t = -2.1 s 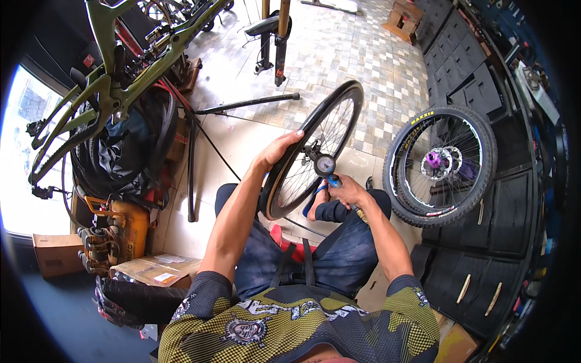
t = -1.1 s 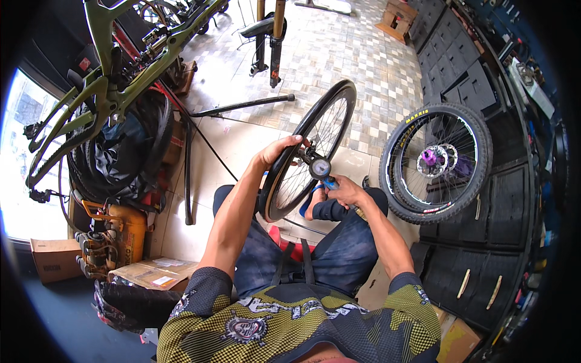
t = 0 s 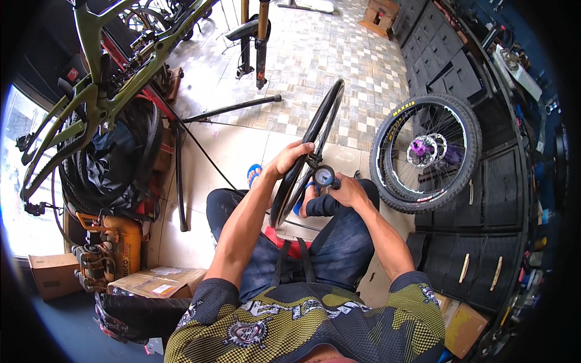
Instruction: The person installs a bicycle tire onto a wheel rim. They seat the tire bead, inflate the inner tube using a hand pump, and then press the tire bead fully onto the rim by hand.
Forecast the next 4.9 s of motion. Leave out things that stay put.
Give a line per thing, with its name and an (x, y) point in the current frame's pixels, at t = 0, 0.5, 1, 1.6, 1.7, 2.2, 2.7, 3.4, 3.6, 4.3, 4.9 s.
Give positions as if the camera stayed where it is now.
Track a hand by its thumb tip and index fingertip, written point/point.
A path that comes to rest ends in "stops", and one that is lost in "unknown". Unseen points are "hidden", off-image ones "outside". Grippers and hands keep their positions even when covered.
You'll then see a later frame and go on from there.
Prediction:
tire inflator with pressure gauge and hose: (330, 181) (334, 180) (340, 182) (351, 182) (351, 182) (351, 183) (344, 180) (359, 177) (364, 176) (362, 177) (337, 165)
left hand: (312, 145)/(315, 153) (317, 147)/(319, 153) (323, 148)/(323, 152) (335, 149)/(323, 147) (335, 150)/(323, 146) (335, 149)/(328, 144) (328, 143)/(327, 149) (341, 145)/(330, 143) (344, 144)/(335, 144) (339, 141)/(326, 139) (317, 125)/(317, 138)
right hand: (329, 189)/(335, 181) (332, 190)/(336, 180) (336, 190)/(338, 180) (343, 192)/(345, 183) (344, 191)/(346, 183) (343, 190)/(345, 182) (341, 190)/(342, 179) (349, 187)/(353, 183) (353, 186)/(358, 183) (352, 186)/(353, 177) (338, 176)/(338, 167)

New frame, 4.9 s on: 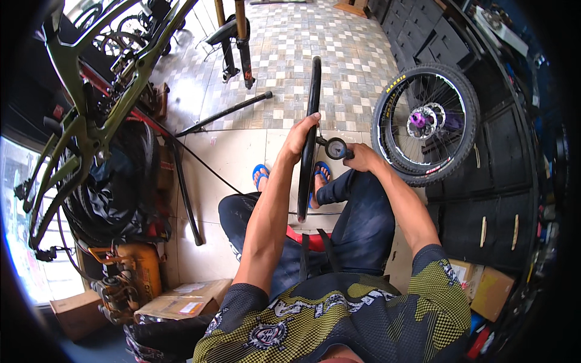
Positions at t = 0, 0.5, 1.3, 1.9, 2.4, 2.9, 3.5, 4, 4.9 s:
left hand: (317, 114)/(318, 127) (325, 104)/(325, 119) (328, 109)/(328, 123) (327, 106)/(327, 121) (327, 106)/(326, 120) (328, 107)/(328, 121) (330, 106)/(329, 120) (329, 107)/(329, 121) (325, 108)/(326, 121)

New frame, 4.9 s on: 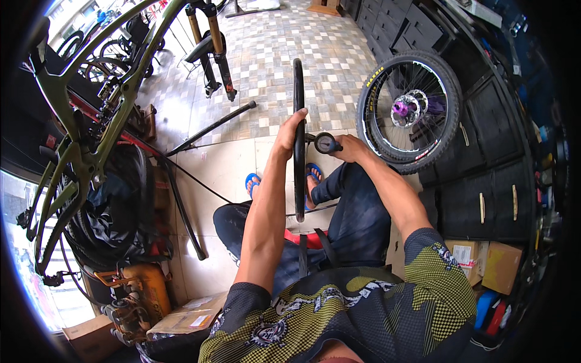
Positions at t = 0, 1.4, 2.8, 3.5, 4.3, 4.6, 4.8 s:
tire inflator with pressure gauge and hose: (330, 144) (301, 150) (342, 143) (344, 141) (350, 137) stops
left hand: (304, 110)/(307, 122) (263, 117)/(275, 127) (319, 106)/(320, 118) (319, 108)/(318, 119) (324, 107)/(318, 114) stops
right hand: (330, 155)/(334, 148) (316, 160)/(316, 157) (339, 153)/(340, 147) (340, 152)/(344, 147) (342, 148)/(341, 140) stops

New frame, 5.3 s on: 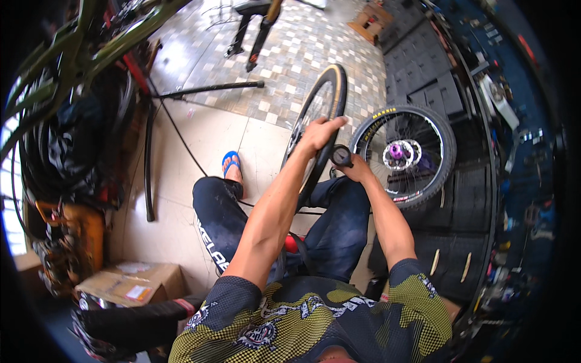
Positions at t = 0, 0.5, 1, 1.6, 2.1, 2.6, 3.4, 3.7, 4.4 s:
black road wheel with tan-wall tire: (314, 138) (314, 142) (312, 142) (313, 142) (299, 129) (292, 112) (326, 135) (315, 149) (310, 162)
tire inflator with pressure gauge and hose: (344, 159) (333, 157) (332, 157) (333, 157) (335, 144) hidden hidden hidden hidden
left hand: (344, 121)/(332, 127) (334, 116)/(327, 128) (332, 116)/(324, 128) (331, 117)/(324, 130) (298, 98)/(283, 94) (265, 83)/(252, 79) (305, 140)/(296, 120) (298, 154)/(289, 134) (296, 198)/(275, 161)
right hand: (335, 167)/(338, 160) (328, 166)/(331, 159) (329, 166)/(333, 160) (330, 167)/(333, 160) (333, 158)/(338, 162) (316, 195)/(321, 195) (353, 131)/(359, 114) (333, 150)/(338, 133) (337, 194)/(351, 167)

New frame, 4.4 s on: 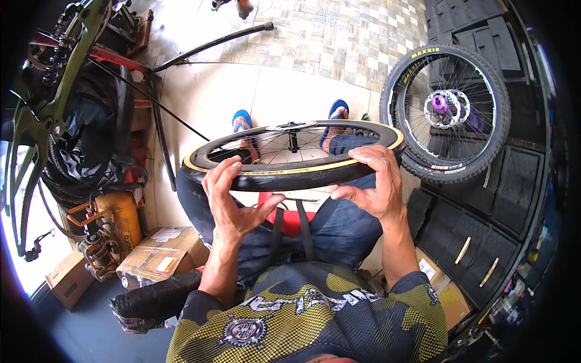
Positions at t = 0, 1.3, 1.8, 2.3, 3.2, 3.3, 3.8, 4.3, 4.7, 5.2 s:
black road wheel with tan-wall tire: (293, 152) (290, 149) (290, 139) (289, 115) (286, 115) (288, 113) (282, 103) stops
left hand: (281, 194)/(238, 162) (314, 169)/(277, 147) (305, 129)/(273, 111) (284, 41)/(271, 51) (281, 28)/(269, 41) (286, 29)/(273, 44) (217, 43)/(217, 59) (259, 21)/(254, 37) (256, 20)/(251, 25) (256, 25)/(247, 30)
right hand: (331, 196)/(356, 157) (321, 167)/(340, 140) (320, 126)/(334, 107) (304, 38)/(313, 51) (306, 29)/(312, 43) (310, 31)/(315, 43) (285, 22)/(301, 38) (276, 17)/(293, 29) (275, 11)/(284, 17) (264, 13)/(274, 13)

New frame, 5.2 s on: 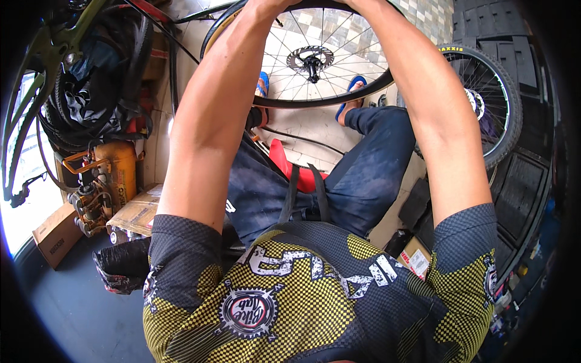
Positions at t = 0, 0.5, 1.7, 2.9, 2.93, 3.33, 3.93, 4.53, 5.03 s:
black road wheel with tan-wall tire: (310, 57) (311, 56) (323, 90) (313, 93) (314, 93) (313, 92) (310, 89) (307, 82) (313, 91)
left hand: outside outside (333, 121)/(311, 90) (348, 156)/(317, 137) (348, 156)/(317, 138) (348, 158)/(315, 138) (298, 143)/(263, 110) (235, 96)/(230, 97) (231, 86)/(233, 91)
right hand: outside outside (335, 131)/(365, 94) (356, 131)/(375, 126) (357, 131)/(375, 126) (358, 127)/(372, 123) (349, 127)/(372, 116) (413, 177)/(415, 168) (410, 169)/(411, 161)

